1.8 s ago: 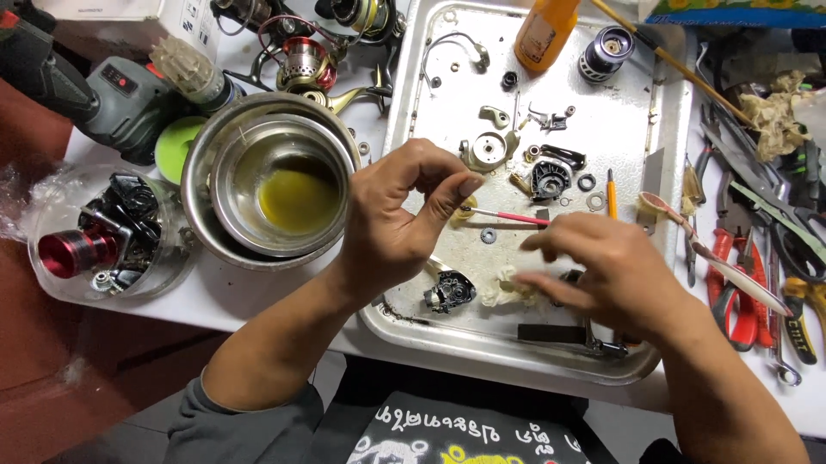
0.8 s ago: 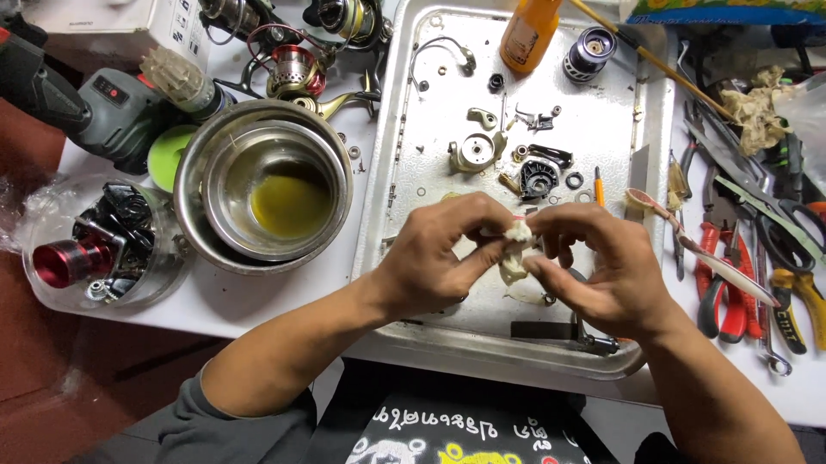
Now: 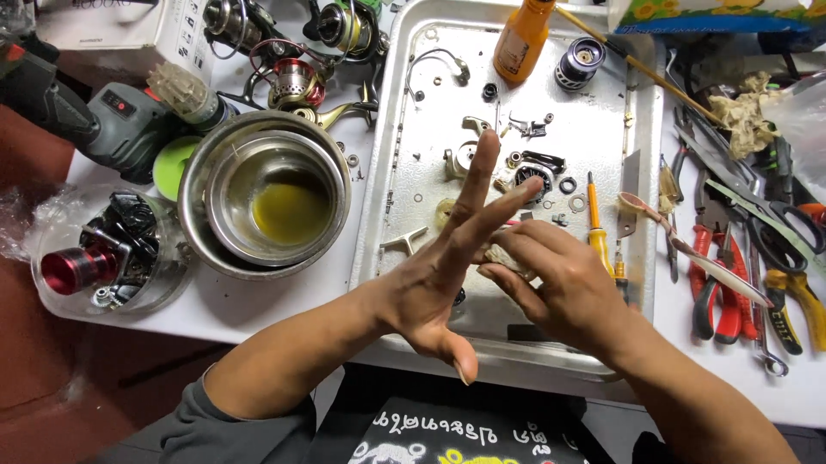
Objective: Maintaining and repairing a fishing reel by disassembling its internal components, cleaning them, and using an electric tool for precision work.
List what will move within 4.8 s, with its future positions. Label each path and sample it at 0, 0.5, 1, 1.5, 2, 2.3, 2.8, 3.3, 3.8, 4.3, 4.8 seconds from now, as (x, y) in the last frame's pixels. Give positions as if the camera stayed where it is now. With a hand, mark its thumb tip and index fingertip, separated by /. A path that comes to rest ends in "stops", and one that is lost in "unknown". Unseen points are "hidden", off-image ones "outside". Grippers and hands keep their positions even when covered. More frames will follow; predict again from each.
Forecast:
crumpled white tissue: (503, 258) (506, 266) (497, 267) (549, 224) (566, 205) (516, 247) (525, 242) (515, 249) (495, 254) (517, 255) (514, 259)
left hand: (471, 380)/(524, 191) (463, 385)/(517, 180) (472, 420)/(520, 270) (351, 236)/(431, 111) (414, 217)/(472, 125) (511, 253)/(512, 220) (518, 256)/(520, 203) (519, 261)/(521, 244) (500, 251)/(491, 241) (516, 254)/(515, 243) (456, 202)/(459, 158)
right hand: (485, 271)/(491, 241) (484, 276)/(515, 258) (503, 281)/(505, 284) (552, 241)/(566, 218) (570, 212)/(579, 184) (533, 242)/(533, 234) (541, 246)/(540, 233) (529, 252)/(521, 237) (537, 244)/(540, 217) (525, 252)/(520, 238) (536, 278)/(533, 257)

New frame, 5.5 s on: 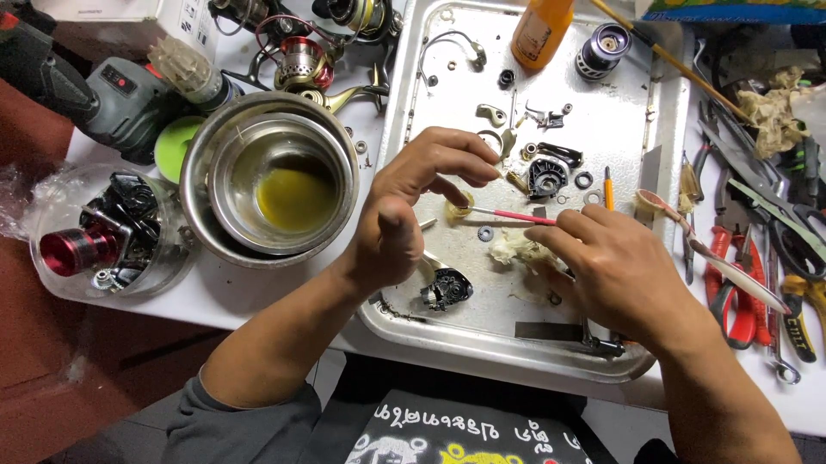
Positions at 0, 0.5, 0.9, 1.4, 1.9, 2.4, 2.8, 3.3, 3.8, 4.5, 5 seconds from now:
crumpled white tissue: (516, 250) (527, 252) (550, 259) (538, 247) (566, 260) (567, 256) (506, 268) (509, 280) (495, 282) stops
small red-handled brush: (512, 215) (512, 215) (512, 215) (512, 215) (512, 215) (512, 215) (512, 215) (512, 215) (506, 214) (579, 233) (497, 249)
left hand: (382, 211)/(491, 184) (521, 255)/(531, 212) (519, 259)/(529, 243) (523, 239)/(529, 219) (529, 268)/(528, 261) (514, 236)/(521, 188) (454, 173)/(455, 147) (447, 169)/(449, 149) (449, 173)/(454, 167) (438, 313)/(455, 246) (428, 303)/(445, 246)
right hand: (536, 264)/(538, 237) (537, 273)/(539, 260) (552, 264)/(547, 229) (525, 271)/(555, 218) (541, 271)/(549, 270) (577, 261)/(570, 240) (530, 279)/(516, 243) (513, 287)/(518, 273) (515, 225)/(525, 211) (599, 235)/(574, 230) (498, 261)/(482, 256)

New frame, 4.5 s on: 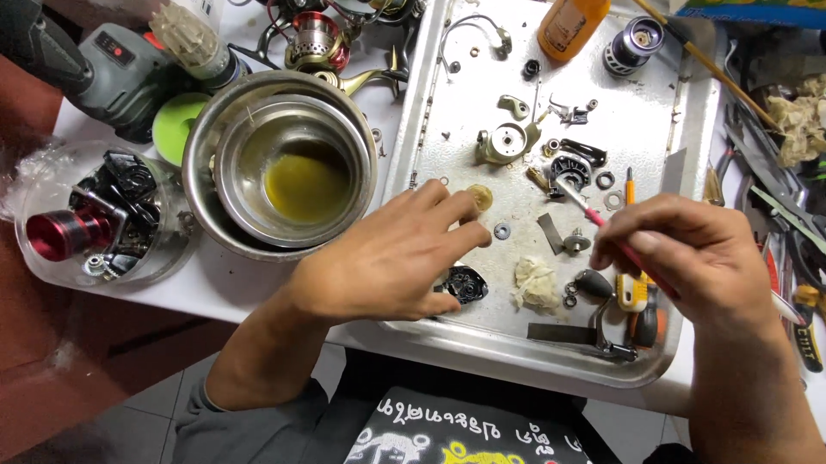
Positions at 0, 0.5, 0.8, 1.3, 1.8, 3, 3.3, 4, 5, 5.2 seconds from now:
small red-handled brush: (617, 240) (523, 254) (521, 260) (518, 261) (516, 269) (560, 249) (564, 204) (502, 182) (513, 255) (519, 259)
left hand: (455, 313)/(475, 245) (441, 302)/(463, 243) (443, 308)/(464, 250) (446, 308)/(461, 262) (443, 305)/(457, 259) (442, 315)/(465, 258) (442, 311)/(457, 261) (439, 306)/(455, 255) (443, 309)/(466, 260) (443, 307)/(466, 262)
right hand: (632, 241)/(604, 234) (525, 263)/(505, 257) (510, 266)/(492, 265) (502, 270)/(487, 267) (502, 277)/(486, 273) (548, 254)/(532, 246) (555, 205)/(546, 198) (494, 191)/(498, 187) (501, 267)/(498, 264) (513, 274)/(501, 270)

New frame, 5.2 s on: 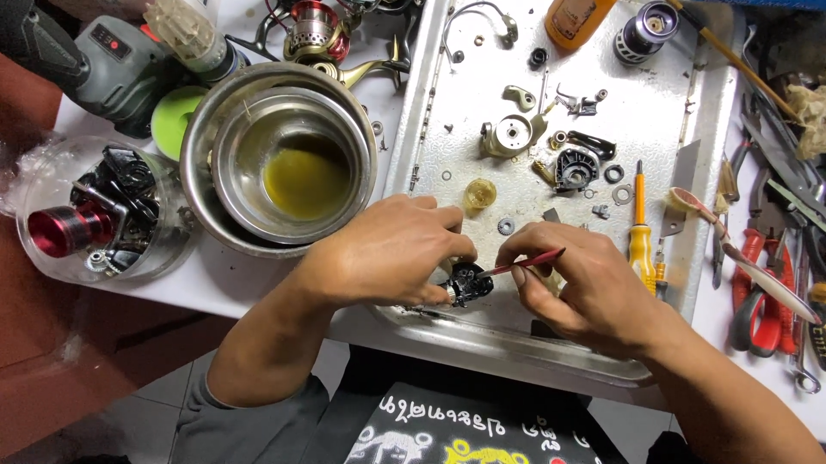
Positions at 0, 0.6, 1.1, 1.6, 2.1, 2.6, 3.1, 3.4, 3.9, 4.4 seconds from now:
small red-handled brush: (524, 263) (526, 277) (555, 240) (526, 204) (535, 202) (520, 256) (522, 261) (517, 272) (540, 266) (583, 284)
black reel body with silver foot: (469, 284) (469, 283) (469, 283) (467, 282) (468, 282) (467, 282) (467, 283) (467, 282) (470, 281) (501, 290)
left hand: (446, 305)/(471, 259) (448, 304)/(466, 260) (447, 309)/(464, 259) (446, 307)/(460, 258) (447, 308)/(461, 258) (444, 305)/(466, 259) (446, 307)/(463, 260) (446, 305)/(459, 261) (445, 304)/(465, 260) (472, 318)/(501, 260)
right hand: (518, 273)/(506, 268) (522, 285)/(506, 280) (535, 245)/(523, 236) (513, 210)/(515, 198) (529, 206)/(530, 198) (508, 263)/(503, 261) (511, 269)/(508, 267) (504, 281)/(496, 275) (527, 270)/(521, 268) (565, 285)/(555, 276)

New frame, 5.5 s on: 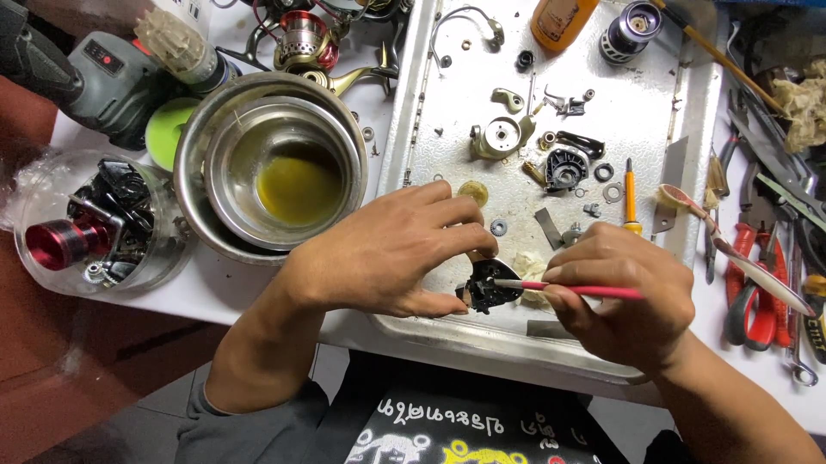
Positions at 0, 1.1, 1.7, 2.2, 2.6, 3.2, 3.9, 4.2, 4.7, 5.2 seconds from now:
small red-handled brush: (568, 289) (570, 287) (562, 282) (568, 290) (565, 288) (552, 287) (532, 288) (531, 285) (524, 283) (520, 279)
black reel body with silver foot: (490, 285) (490, 285) (487, 285) (486, 286) (485, 285) (478, 282) (476, 285) stops
left hand: (463, 310)/(484, 253) (466, 314)/(482, 253) (464, 313)/(482, 253) (464, 313)/(482, 253) (465, 314)/(484, 252) (460, 312)/(474, 252) (459, 315)/(466, 259) (459, 316)/(464, 259) (461, 316)/(459, 262) (460, 316)/(458, 263)
right hand: (546, 290)/(554, 281) (556, 287)/(547, 283) (549, 282)/(534, 282) (553, 291)/(544, 287) (548, 288)/(539, 287) (531, 288)/(532, 286) (507, 291)/(516, 290) (510, 287)/(513, 286) (501, 285)/(514, 283) (499, 282)/(512, 280)

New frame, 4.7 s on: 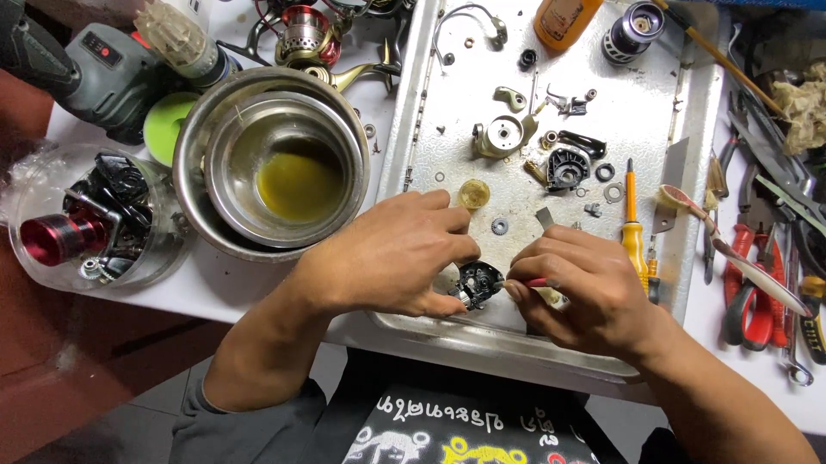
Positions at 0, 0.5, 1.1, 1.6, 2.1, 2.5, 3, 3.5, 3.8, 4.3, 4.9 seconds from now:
crumpled white tissue: (550, 296) (550, 296) (550, 296) (550, 296) (550, 296) (550, 296) (550, 296) (561, 312) (562, 321) (584, 339) (631, 376)
small red-handled brush: (527, 282) (522, 277) (524, 276) (525, 277) (525, 275) (655, 222) (624, 168) (574, 184) (608, 166) (532, 202) (525, 207)
black reel body with silver foot: (476, 284) (476, 285) (475, 285) (476, 285) (480, 285) (472, 288) (461, 291) stops
left hand: (462, 315)/(460, 261) (461, 315)/(459, 262) (459, 316)/(459, 262) (460, 315)/(458, 263) (460, 316)/(461, 262) (445, 306)/(462, 260) (454, 313)/(478, 252) (548, 327)/(525, 277) (560, 279)/(525, 272) (600, 367)/(567, 369) (608, 379)/(576, 356)
right hand: (503, 284)/(517, 282) (501, 281)/(514, 279) (499, 278)/(514, 277) (504, 282)/(510, 280) (506, 276)/(515, 275) (649, 220)/(634, 209) (685, 205)/(643, 172) (584, 203)/(573, 173) (601, 185)/(609, 170) (528, 212)/(541, 201) (528, 212)/(540, 202)

